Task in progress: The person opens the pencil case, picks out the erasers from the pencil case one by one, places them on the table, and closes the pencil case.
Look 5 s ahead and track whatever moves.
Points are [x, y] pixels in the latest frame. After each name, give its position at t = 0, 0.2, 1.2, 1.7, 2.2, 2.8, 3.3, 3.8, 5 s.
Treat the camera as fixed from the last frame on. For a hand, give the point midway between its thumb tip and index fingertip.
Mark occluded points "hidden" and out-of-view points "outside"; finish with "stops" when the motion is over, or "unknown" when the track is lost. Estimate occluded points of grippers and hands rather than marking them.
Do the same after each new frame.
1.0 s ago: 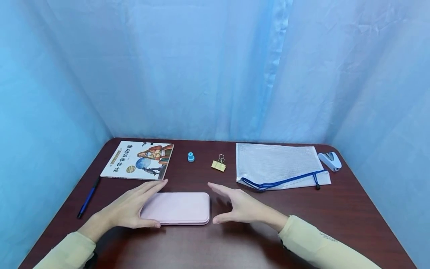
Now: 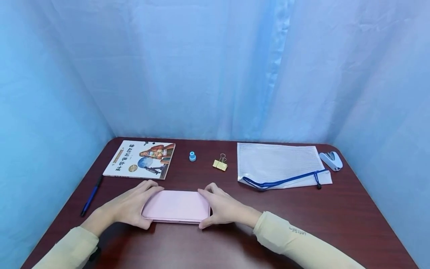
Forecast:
pink pencil case: [176, 206] [176, 206] [176, 206] [176, 207] [176, 206] [176, 206] [177, 205] [178, 200] [178, 197]
left hand: [164, 204] [163, 204] [163, 203] [163, 204] [164, 204] [164, 203] [160, 195] [155, 191] [157, 190]
right hand: [203, 206] [203, 207] [204, 208] [204, 207] [204, 203] [204, 200] [206, 186] [210, 175] [214, 181]

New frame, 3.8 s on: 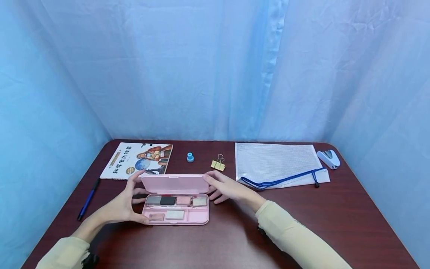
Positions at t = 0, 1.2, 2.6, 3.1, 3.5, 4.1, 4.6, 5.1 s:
off-white eraser: [200, 201] [200, 201] [199, 202] [199, 202] [200, 202] [199, 202] [200, 199] [218, 193]
right hand: [208, 176] [212, 182] [203, 200] [202, 200] [206, 202] [202, 201] [202, 196] [220, 194]

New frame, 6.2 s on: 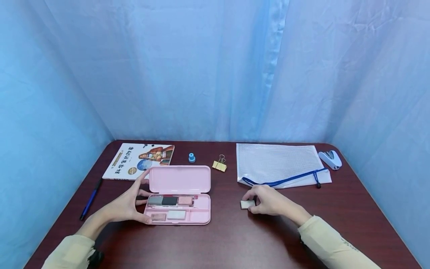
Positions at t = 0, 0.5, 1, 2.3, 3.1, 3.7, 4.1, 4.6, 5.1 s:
right hand: [250, 204] [250, 204] [243, 192] [194, 196] [194, 202] [193, 201] [194, 199] [195, 199] [199, 195]

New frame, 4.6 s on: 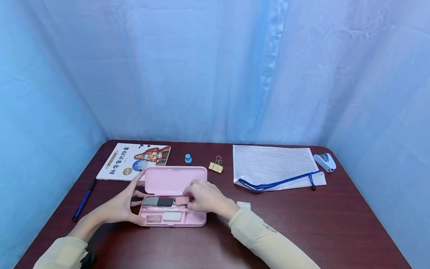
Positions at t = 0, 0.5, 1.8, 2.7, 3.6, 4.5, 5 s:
pink eraser: [182, 200] [187, 196] [264, 196] [262, 206] stops
right hand: [191, 200] [195, 196] [269, 195] [268, 205] [268, 201] [206, 186] [180, 193]

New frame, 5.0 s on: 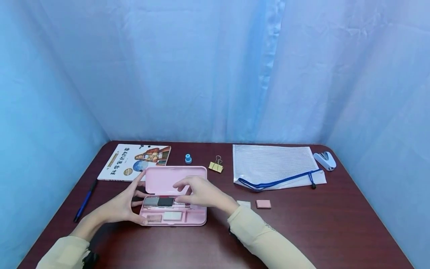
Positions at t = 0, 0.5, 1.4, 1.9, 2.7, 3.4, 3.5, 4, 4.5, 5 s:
black eraser: [165, 202] [166, 202] [166, 202] [166, 202] [165, 203] [177, 195] [181, 193] [207, 183] [237, 182] [270, 194]
right hand: [180, 193] [173, 202] [172, 202] [173, 202] [173, 203] [184, 196] [188, 193] [213, 185] [243, 184] [274, 195]

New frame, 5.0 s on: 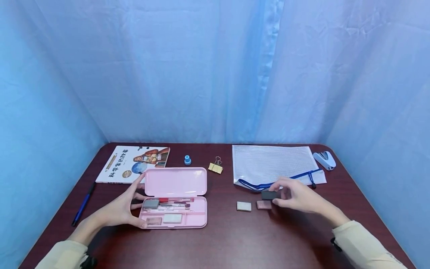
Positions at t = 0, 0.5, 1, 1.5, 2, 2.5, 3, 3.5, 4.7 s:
black eraser: [270, 195] [281, 202] stops
right hand: [274, 196] [286, 200] [285, 203] [286, 201] [283, 189] [254, 176] [212, 183] [183, 193] [164, 205]

